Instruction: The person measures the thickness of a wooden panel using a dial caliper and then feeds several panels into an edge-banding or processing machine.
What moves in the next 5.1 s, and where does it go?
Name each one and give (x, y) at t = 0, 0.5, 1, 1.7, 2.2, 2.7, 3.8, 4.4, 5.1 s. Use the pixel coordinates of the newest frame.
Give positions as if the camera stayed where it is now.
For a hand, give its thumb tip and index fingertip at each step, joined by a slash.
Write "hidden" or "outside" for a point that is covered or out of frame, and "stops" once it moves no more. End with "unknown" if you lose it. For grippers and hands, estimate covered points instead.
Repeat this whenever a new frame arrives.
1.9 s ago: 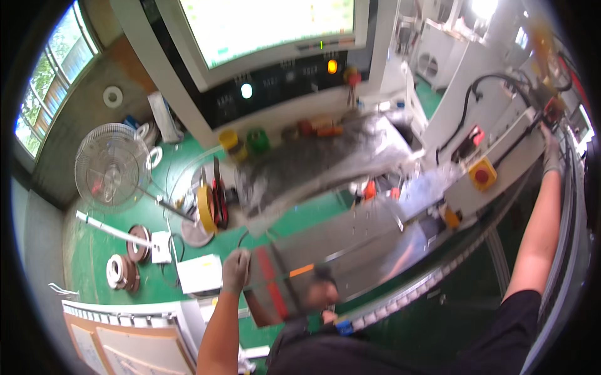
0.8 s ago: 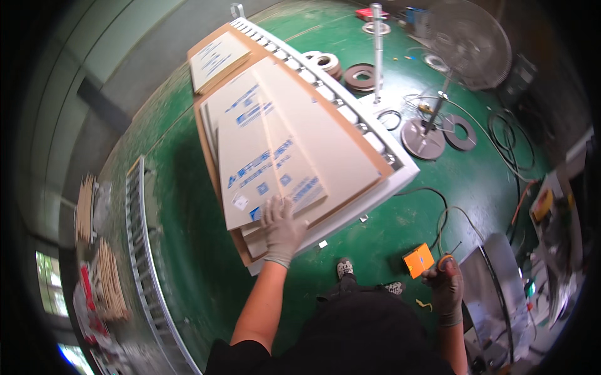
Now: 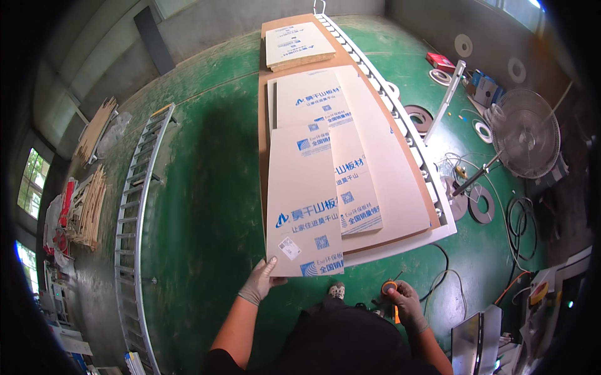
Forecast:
orange-rimmed dial thickness gauge: (390, 288) (399, 243) (385, 241) (371, 227) (374, 224) (372, 225) (372, 232) (400, 273) (399, 227)
blue-printed wood panel with white label: (303, 192) (306, 208) (300, 212) (294, 212) (295, 209) (296, 209) (291, 215) (299, 230) (316, 179)
left hand: (275, 257)/(280, 254) (257, 254)/(268, 245) (217, 248)/(230, 244) (198, 244)/(219, 238) (181, 250)/(218, 235) (185, 247)/(215, 232) (203, 265)/(218, 237) (265, 299)/(268, 286) (281, 229)/(280, 231)
right hand: (389, 288)/(387, 286) (397, 262)/(418, 208) (391, 264)/(391, 174) (383, 263)/(368, 168) (382, 261)/(371, 156) (379, 256)/(369, 160) (380, 262)/(368, 173) (397, 287)/(410, 244) (399, 229)/(397, 227)

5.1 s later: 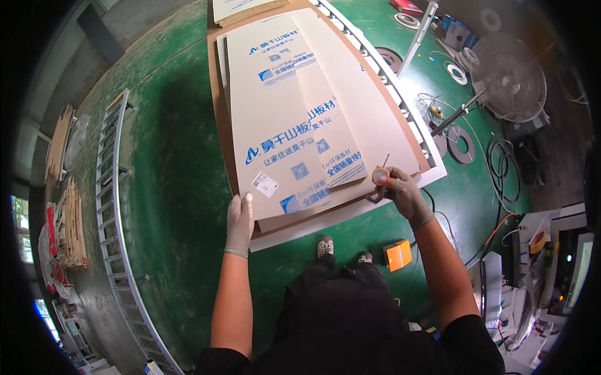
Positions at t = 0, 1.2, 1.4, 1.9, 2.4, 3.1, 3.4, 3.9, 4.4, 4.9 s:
orange-rimmed dial thickness gauge: (380, 175) (371, 227) (365, 216) (415, 213) (429, 199) (410, 165) (407, 163) (408, 163) (406, 165) (405, 160)
blue-printed wood panel with white label: (274, 133) (274, 161) (274, 158) (266, 162) (257, 150) (259, 145) (262, 143) (266, 142) (268, 148) (270, 149)
blue-printed wood panel without label: (329, 117) (347, 158) (337, 152) (378, 151) (438, 152) (417, 168) (406, 165) (392, 156) (382, 152) (374, 149)
left hand: (248, 197)/(249, 199) (255, 247)/(270, 234) (273, 226)/(279, 213) (255, 251)/(268, 233) (228, 250)/(250, 232) (230, 251)/(252, 229) (229, 248)/(253, 226) (235, 248)/(254, 225) (241, 249)/(261, 228) (244, 248)/(263, 230)
right hand: (381, 179)/(377, 176) (374, 224)/(366, 224) (368, 212)/(361, 215) (416, 219)/(415, 210) (430, 208)/(437, 152) (409, 172)/(405, 137) (406, 168)/(398, 134) (408, 166)/(401, 134) (406, 173)/(398, 133) (408, 166)/(403, 133)

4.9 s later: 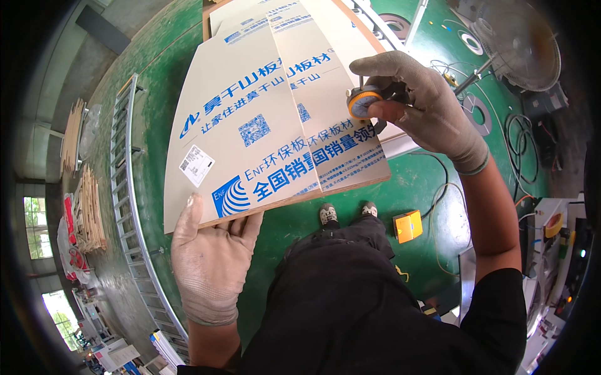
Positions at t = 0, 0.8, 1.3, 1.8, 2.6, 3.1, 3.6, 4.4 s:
orange-rimmed dial thickness gauge: (364, 102) (366, 108) (365, 101) (364, 103) (361, 105) (441, 191) (461, 260) hidden
blue-printed wood panel with white label: (241, 108) (238, 113) (240, 109) (243, 110) (234, 111) (247, 120) (399, 132) (399, 132)
blue-printed wood panel without label: (318, 90) (320, 91) (318, 91) (318, 91) (318, 92) (312, 101) (531, 212) (531, 212)
left hand: (192, 197)/(224, 183) (195, 197)/(227, 184) (192, 198)/(222, 184) (192, 197)/(223, 185) (199, 200)/(229, 186) (275, 219)/(285, 199) (289, 205)/(298, 193) (478, 234)/(489, 220)
right hand: (370, 109)/(356, 71) (370, 113)/(358, 78) (371, 109)/(360, 70) (370, 109)/(359, 76) (370, 115)/(356, 82) (445, 196)/(456, 163) (463, 275)/(471, 252) unknown

